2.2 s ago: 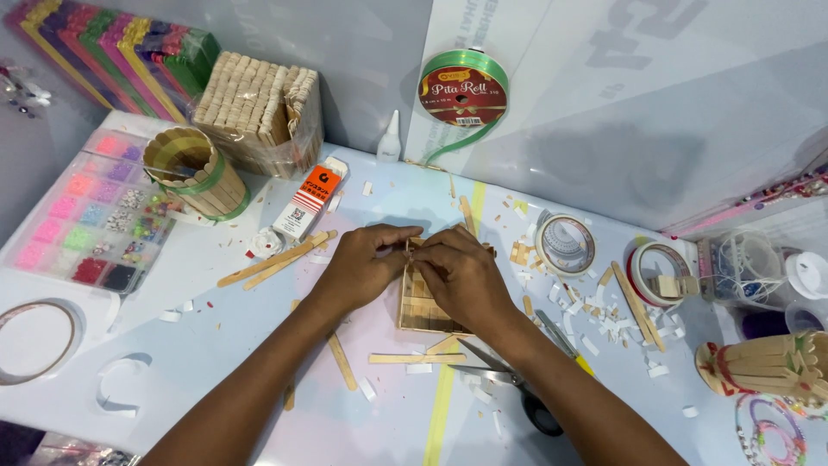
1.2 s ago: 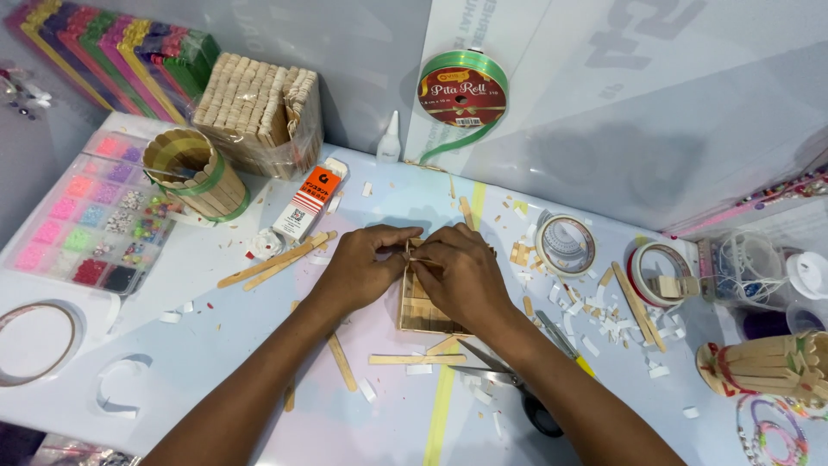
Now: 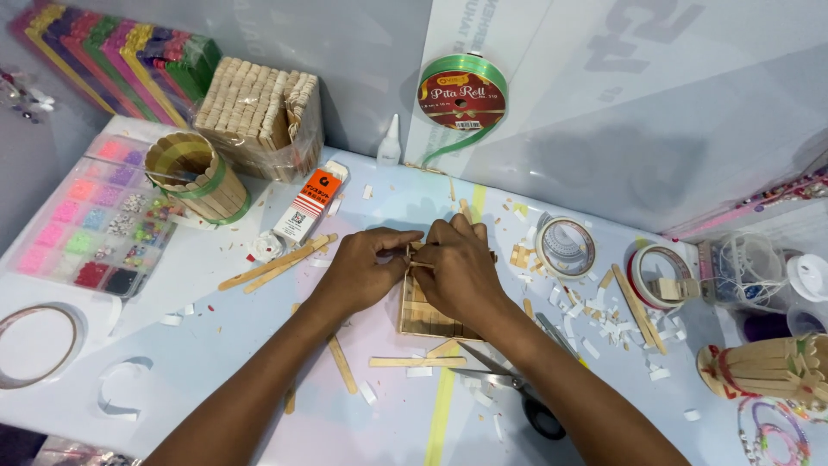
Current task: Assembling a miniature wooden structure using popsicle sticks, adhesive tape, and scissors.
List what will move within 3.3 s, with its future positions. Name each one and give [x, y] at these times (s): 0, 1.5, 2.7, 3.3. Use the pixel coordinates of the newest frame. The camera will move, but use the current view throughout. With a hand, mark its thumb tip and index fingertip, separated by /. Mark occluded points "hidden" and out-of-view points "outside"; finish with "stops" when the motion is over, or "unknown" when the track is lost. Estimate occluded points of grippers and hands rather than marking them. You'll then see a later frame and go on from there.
short wooden popsicle stick piece: [422, 265] [465, 269] stops
left hand: [404, 259]/[422, 233] [413, 274]/[420, 264] [414, 274]/[417, 271] [419, 266]/[427, 278]
right hand: [418, 270]/[419, 266] [483, 273]/[477, 271] [483, 273]/[478, 273] [475, 272]/[469, 266]

